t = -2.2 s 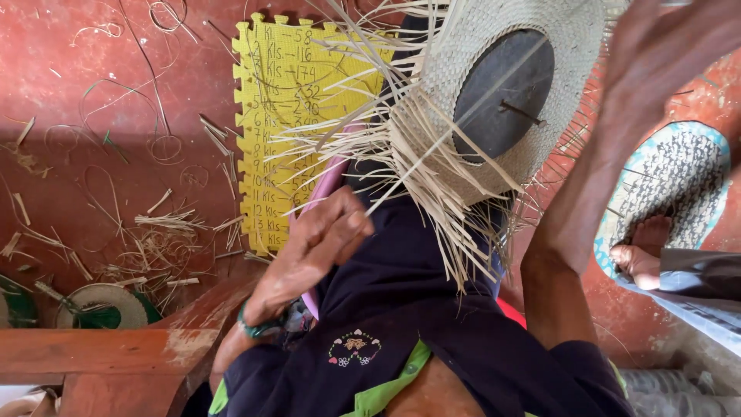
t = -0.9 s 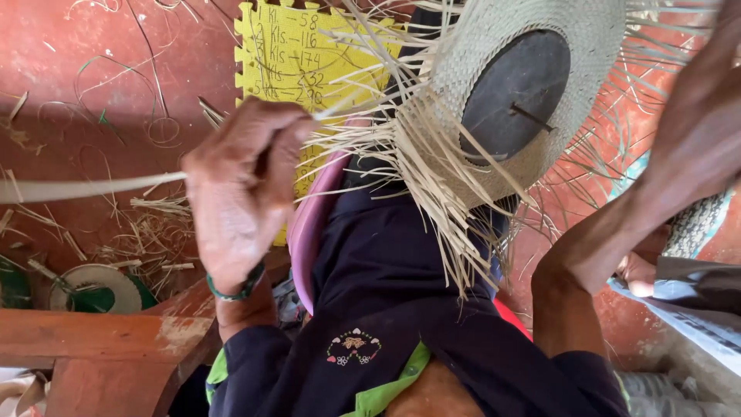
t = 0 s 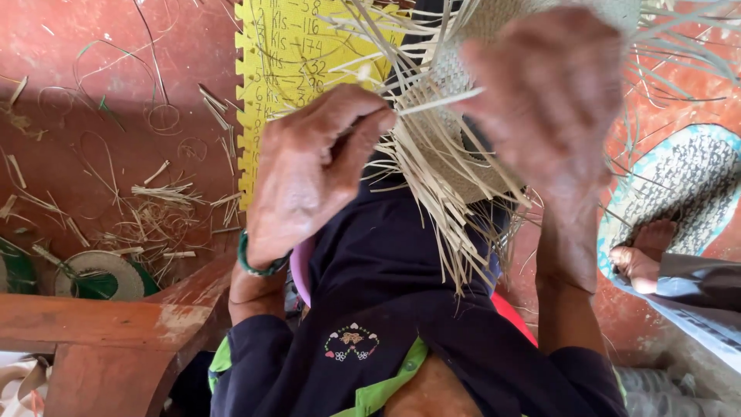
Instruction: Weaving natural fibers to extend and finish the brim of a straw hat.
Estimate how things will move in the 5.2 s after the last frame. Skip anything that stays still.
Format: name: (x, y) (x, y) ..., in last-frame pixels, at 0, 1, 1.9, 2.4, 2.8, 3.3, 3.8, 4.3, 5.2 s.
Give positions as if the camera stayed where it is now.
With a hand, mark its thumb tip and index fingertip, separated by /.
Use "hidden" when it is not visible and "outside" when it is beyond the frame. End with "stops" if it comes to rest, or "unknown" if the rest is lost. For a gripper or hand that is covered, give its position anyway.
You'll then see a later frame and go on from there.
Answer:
partly woven straw hat with dark center disc: (509, 87) (531, 21) (508, 21) (513, 28) (517, 38) (509, 38) (489, 42) (486, 50) (492, 49)
long pale straw strand: (440, 102) (496, 49) (484, 41) (498, 40) (518, 17) (512, 46) (498, 57) (494, 58) (500, 56)
left hand: (383, 117)/(380, 124) (415, 91)/(405, 68) (407, 87)/(392, 66) (405, 98)/(412, 87) (397, 74)/(394, 80) (399, 111)/(389, 82) (355, 119)/(358, 123) (363, 87)/(362, 76) (368, 107)/(363, 94)
right hand: (450, 106)/(472, 51) (416, 50)/(402, 42) (398, 40)/(394, 43) (404, 46)/(405, 51) (453, 72)/(440, 50) (401, 71)/(406, 76) (389, 82)/(392, 81) (389, 78)/(393, 81) (395, 66)/(399, 70)

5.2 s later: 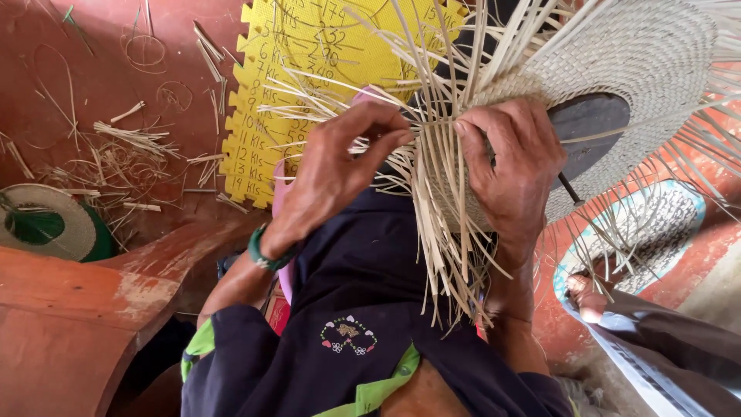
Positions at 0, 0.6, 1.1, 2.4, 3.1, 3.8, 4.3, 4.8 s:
partly woven straw hat with dark center disc: (575, 133) (559, 139) (582, 138) (582, 139) (592, 135) (593, 139) (598, 137) (594, 129)
left hand: (411, 141)/(410, 127) (433, 120)/(424, 131) (429, 133)/(417, 161) (434, 133)/(454, 125) (452, 138)/(450, 137) (447, 132)/(461, 128) (461, 131)/(448, 126) (485, 124)/(473, 114)
right hand: (457, 111)/(459, 114) (562, 135)/(591, 100) (441, 124)/(453, 98) (455, 131)/(436, 127) (460, 120)/(466, 114) (461, 130)/(470, 124) (478, 116)/(496, 106) (515, 112)/(517, 131)

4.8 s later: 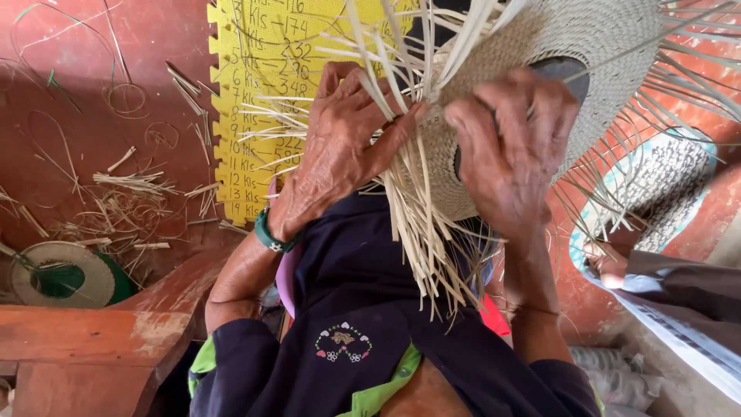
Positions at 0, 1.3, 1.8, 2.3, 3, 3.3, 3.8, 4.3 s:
partly woven straw hat with dark center disc: (533, 98) (542, 113) (536, 121) (517, 121) (527, 116) (526, 111) (524, 115) (530, 112)
left hand: (426, 113)/(415, 105) (414, 117)/(409, 111) (402, 135)/(405, 121) (385, 122)/(373, 136) (380, 131)/(373, 161) (368, 139)/(389, 136) (387, 125)/(403, 131) (391, 129)/(396, 125)
right hand: (452, 96)/(459, 114) (430, 121)/(420, 86) (358, 151)/(361, 171) (506, 114)/(502, 108) (403, 107)/(402, 120) (386, 125)/(403, 125) (386, 130)/(392, 127) (391, 122)/(405, 116)

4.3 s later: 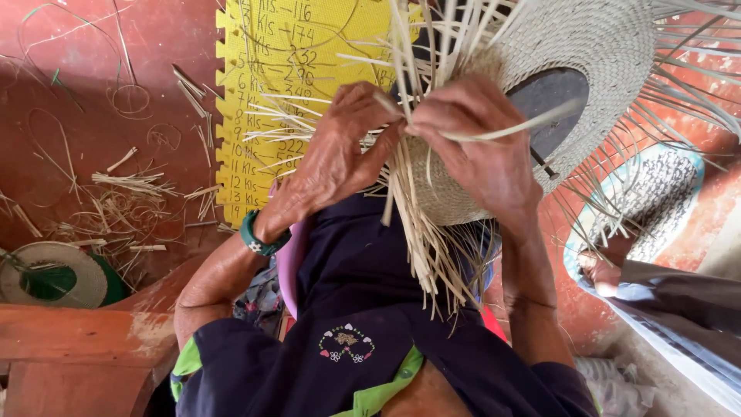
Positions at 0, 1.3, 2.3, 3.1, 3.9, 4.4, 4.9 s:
left hand: (403, 129)/(408, 126) (406, 126)/(412, 126) (416, 123)/(419, 119) (430, 111)/(420, 118) (428, 106)/(426, 104) (424, 109)/(420, 103) (433, 106)/(431, 116)
right hand: (405, 122)/(420, 115) (411, 116)/(424, 109) (422, 115)/(432, 88) (437, 160)/(442, 149) (478, 144)/(468, 130) (437, 103)/(441, 98) (428, 153)/(433, 150)

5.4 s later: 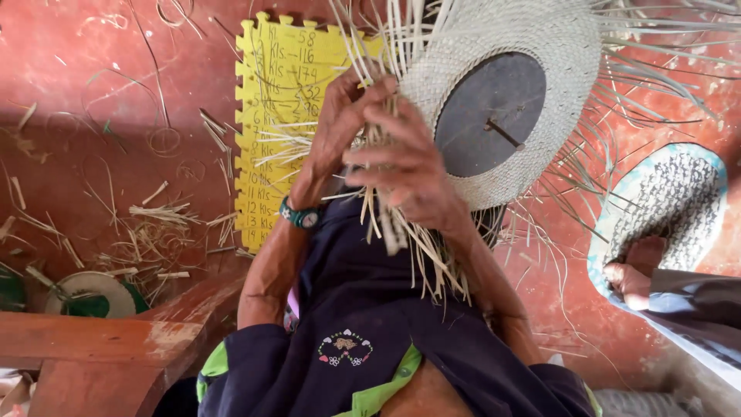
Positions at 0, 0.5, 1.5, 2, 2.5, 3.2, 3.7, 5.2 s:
left hand: (392, 78)/(391, 80) outside/(293, 22) (396, 104)/(395, 85) (379, 99)/(357, 93) (383, 102)/(363, 132) (357, 113)/(361, 132) (362, 113)/(373, 123) (366, 115)/(367, 111)
right hand: (398, 199)/(354, 179) (402, 232)/(376, 211) (397, 108)/(387, 85) (398, 106)/(391, 100) (322, 160)/(324, 163) (394, 108)/(394, 85) (379, 104)/(374, 101) (365, 84)/(370, 88)

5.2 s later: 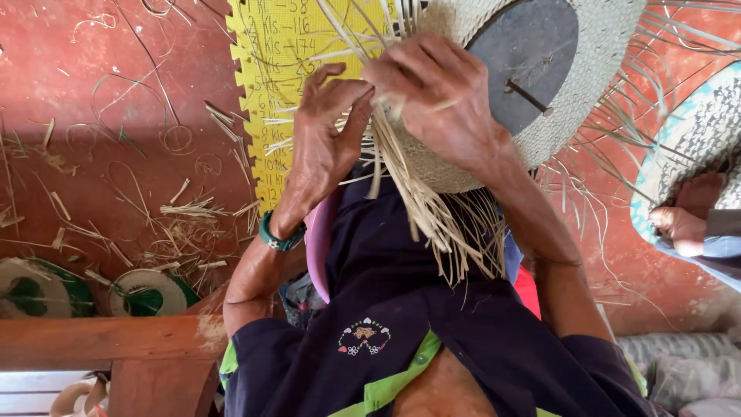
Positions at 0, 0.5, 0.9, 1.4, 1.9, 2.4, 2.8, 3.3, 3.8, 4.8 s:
partly woven straw hat with dark center disc: (515, 70) (515, 67) (525, 64) (524, 65) (518, 61) (531, 61) (530, 59) (519, 63) (524, 60) (516, 66)
left hand: (378, 98)/(379, 93) (381, 87)/(384, 98) (382, 92)/(389, 71) (387, 87)/(389, 78) (394, 67)/(402, 82) (399, 70)/(408, 57) (402, 74)/(405, 75) (401, 69)/(381, 102) (404, 74)/(403, 67) (395, 64)/(379, 80)
right hand: (373, 64)/(379, 68) (382, 87)/(384, 85) (382, 77)/(397, 73) (389, 49)/(402, 45) (411, 80)/(410, 66) (423, 46)/(434, 13) (399, 40)/(407, 46) (425, 104)/(417, 109) (420, 69)/(412, 57) (390, 130)/(383, 133)

